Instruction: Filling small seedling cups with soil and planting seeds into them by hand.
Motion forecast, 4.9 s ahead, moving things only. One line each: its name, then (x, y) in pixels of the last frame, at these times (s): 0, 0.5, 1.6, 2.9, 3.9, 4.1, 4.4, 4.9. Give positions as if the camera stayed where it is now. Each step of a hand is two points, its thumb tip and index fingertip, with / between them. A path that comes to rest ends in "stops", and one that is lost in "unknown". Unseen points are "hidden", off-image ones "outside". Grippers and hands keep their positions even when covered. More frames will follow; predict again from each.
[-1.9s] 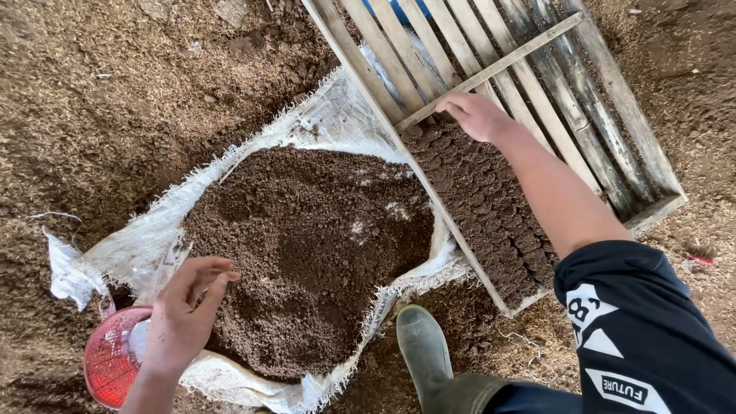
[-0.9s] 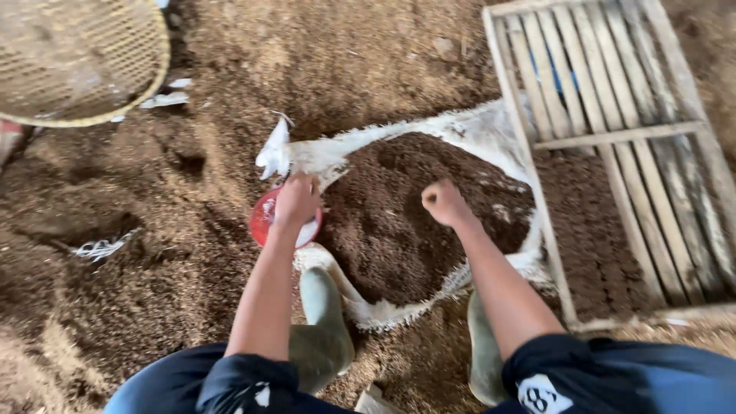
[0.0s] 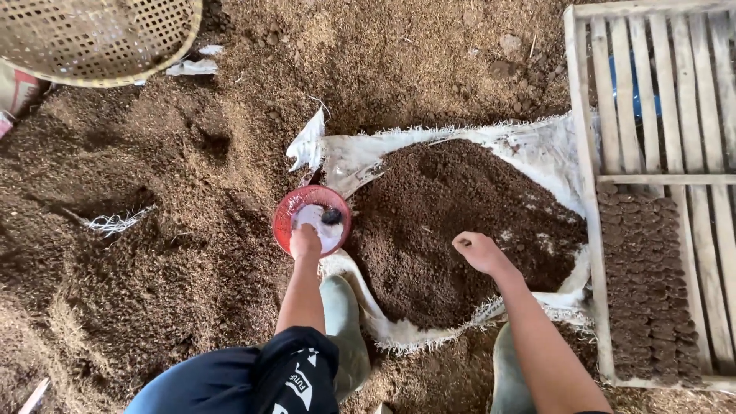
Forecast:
small clear plastic seedling bag: hidden (332, 215) (463, 221) (449, 228) (450, 219) stops
left hand: (314, 235)/(315, 235) (324, 214)/(327, 207) (300, 231)/(302, 231) (440, 217)/(444, 217) (445, 218)/(448, 219) (447, 221)/(450, 221) (444, 216)/(443, 217) (436, 220)/(437, 220)
right hand: (457, 244)/(454, 244) (443, 240)/(442, 238) (470, 227)/(471, 225) (459, 223)/(457, 220) (452, 227)/(455, 219) (459, 227)/(459, 220) (465, 218)/(465, 214) (457, 222)/(459, 218)

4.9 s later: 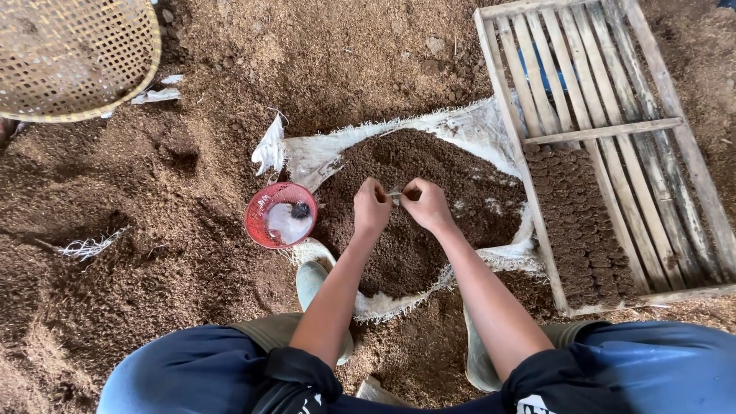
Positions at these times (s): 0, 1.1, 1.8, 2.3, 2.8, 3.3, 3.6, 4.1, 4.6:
small clear plastic seedling bag: (396, 198) (383, 201) (373, 206) (381, 208) (379, 211) (392, 214) (393, 211) (391, 213) (384, 219)
left hand: (382, 199)/(382, 198) (373, 203)/(378, 196) (368, 209)/(377, 205) (372, 214)/(377, 209) (372, 216)/(377, 211) (384, 216)/(391, 214) (384, 216)/(390, 216) (385, 224)/(388, 216) (383, 226)/(384, 215)
right hand: (401, 198)/(403, 196) (394, 200)/(391, 202) (413, 187)/(408, 188) (380, 219)/(389, 204) (411, 196)/(404, 202) (408, 153)/(399, 170) (414, 150)/(407, 172) (396, 173)/(393, 176) (445, 200)/(442, 188)

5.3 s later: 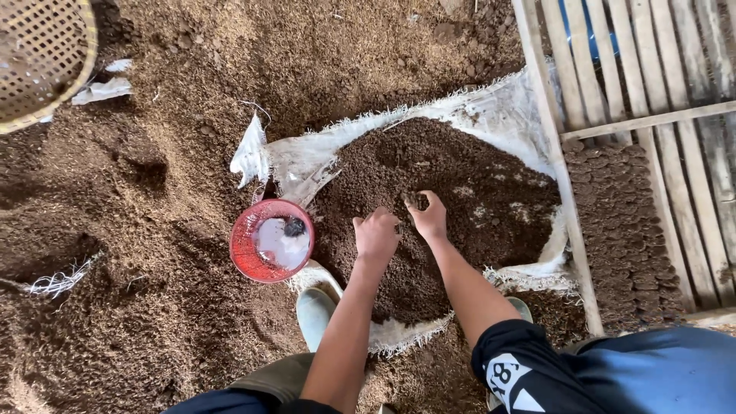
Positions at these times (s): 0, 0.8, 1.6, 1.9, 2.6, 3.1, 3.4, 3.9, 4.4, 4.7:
small clear plastic seedling bag: (397, 229) (399, 222) (410, 221) (412, 221) (405, 225) (401, 224) (405, 225) (404, 222) (404, 226) (395, 223)
left hand: (398, 238)/(395, 225) (395, 234)/(398, 231) (405, 223)/(406, 229) (400, 224)/(404, 223) (402, 232)/(405, 221) (401, 237)/(402, 225) (398, 232)/(402, 227) (401, 235)/(399, 227) (402, 236)/(403, 222) (397, 233)/(395, 219)
right hand: (404, 201)/(419, 195) (415, 172)/(407, 189) (400, 229)/(401, 217) (412, 222)/(406, 209) (473, 227)/(487, 219) (438, 178)/(428, 185) (433, 171)/(425, 193) (424, 177)/(422, 193) (473, 184)/(475, 169) (505, 183)/(524, 177)

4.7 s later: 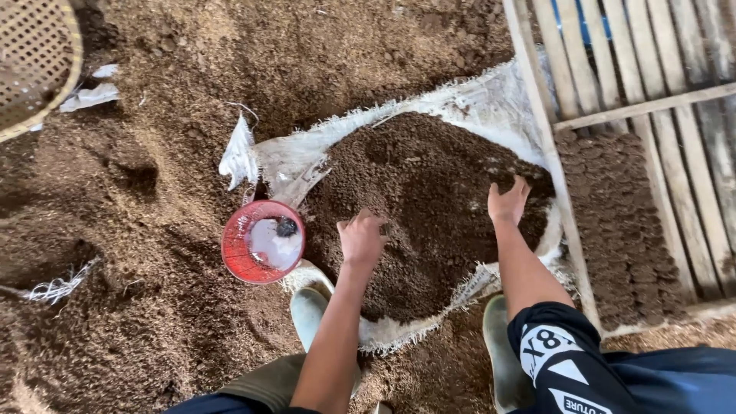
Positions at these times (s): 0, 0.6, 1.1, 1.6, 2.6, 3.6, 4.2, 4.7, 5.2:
right hand: (495, 185)/(516, 178) (415, 207)/(419, 211) (414, 185)/(407, 206) (383, 243)/(387, 224) (395, 228)/(399, 218) (397, 233)/(391, 223) (396, 226)/(395, 220) (399, 225)/(394, 219) (397, 230)/(400, 224)

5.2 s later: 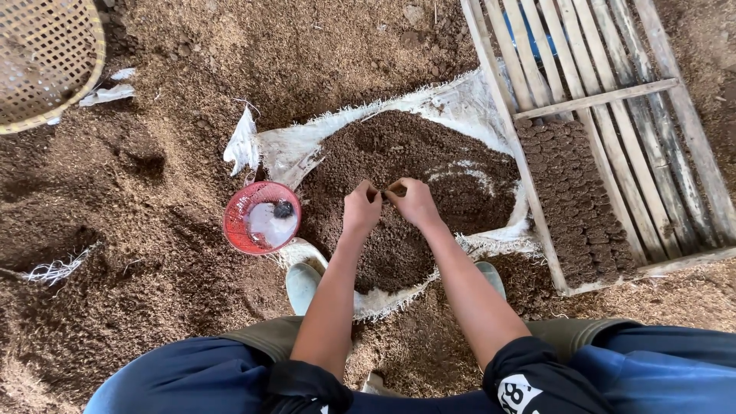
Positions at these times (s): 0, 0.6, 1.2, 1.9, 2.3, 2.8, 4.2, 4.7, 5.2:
left hand: (377, 197)/(378, 200) (390, 217)/(379, 188) (384, 206)/(378, 193) (380, 207)/(376, 192) (382, 206)/(376, 192) (382, 205)/(374, 191) (389, 217)/(385, 199) stops
right hand: (387, 195)/(389, 193) (388, 188)/(388, 184) (379, 199)/(380, 197) (384, 199)/(388, 199) (388, 193)/(394, 188) (379, 184)/(383, 184) (412, 140)/(403, 156) (415, 137)/(405, 155) (417, 135)/(408, 156)

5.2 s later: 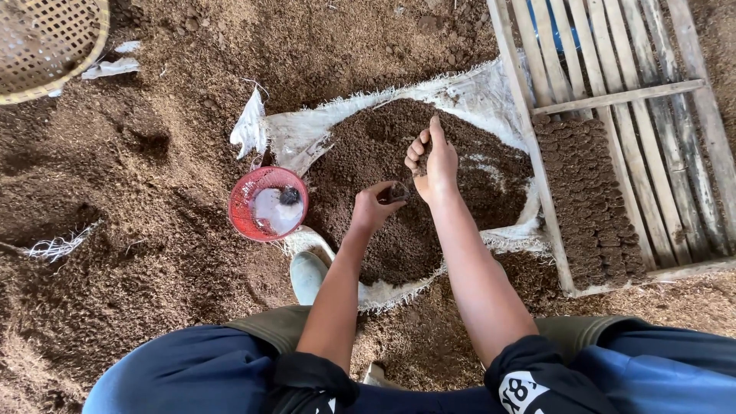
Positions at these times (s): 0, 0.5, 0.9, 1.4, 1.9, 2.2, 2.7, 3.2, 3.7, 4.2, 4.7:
small clear plastic seedling bag: (393, 193) (392, 193) (391, 198) (387, 195) (386, 193) (385, 192) (384, 188) stops
left hand: (402, 205)/(394, 183) (398, 202)/(391, 182) (402, 207)/(394, 188) (398, 200)/(392, 184) (399, 196)/(390, 181) (396, 197)/(389, 181) (396, 193)/(386, 178) (394, 195)/(385, 178) stops
right hand: (438, 120)/(427, 141) (394, 148)/(398, 158) (396, 185)/(393, 183) (392, 186)/(395, 181) (390, 183)/(396, 182) (386, 191)/(394, 183) (389, 179)/(392, 178) (382, 183)/(389, 180) (385, 188)/(393, 178) (388, 188)/(390, 183) (383, 214)/(394, 197)

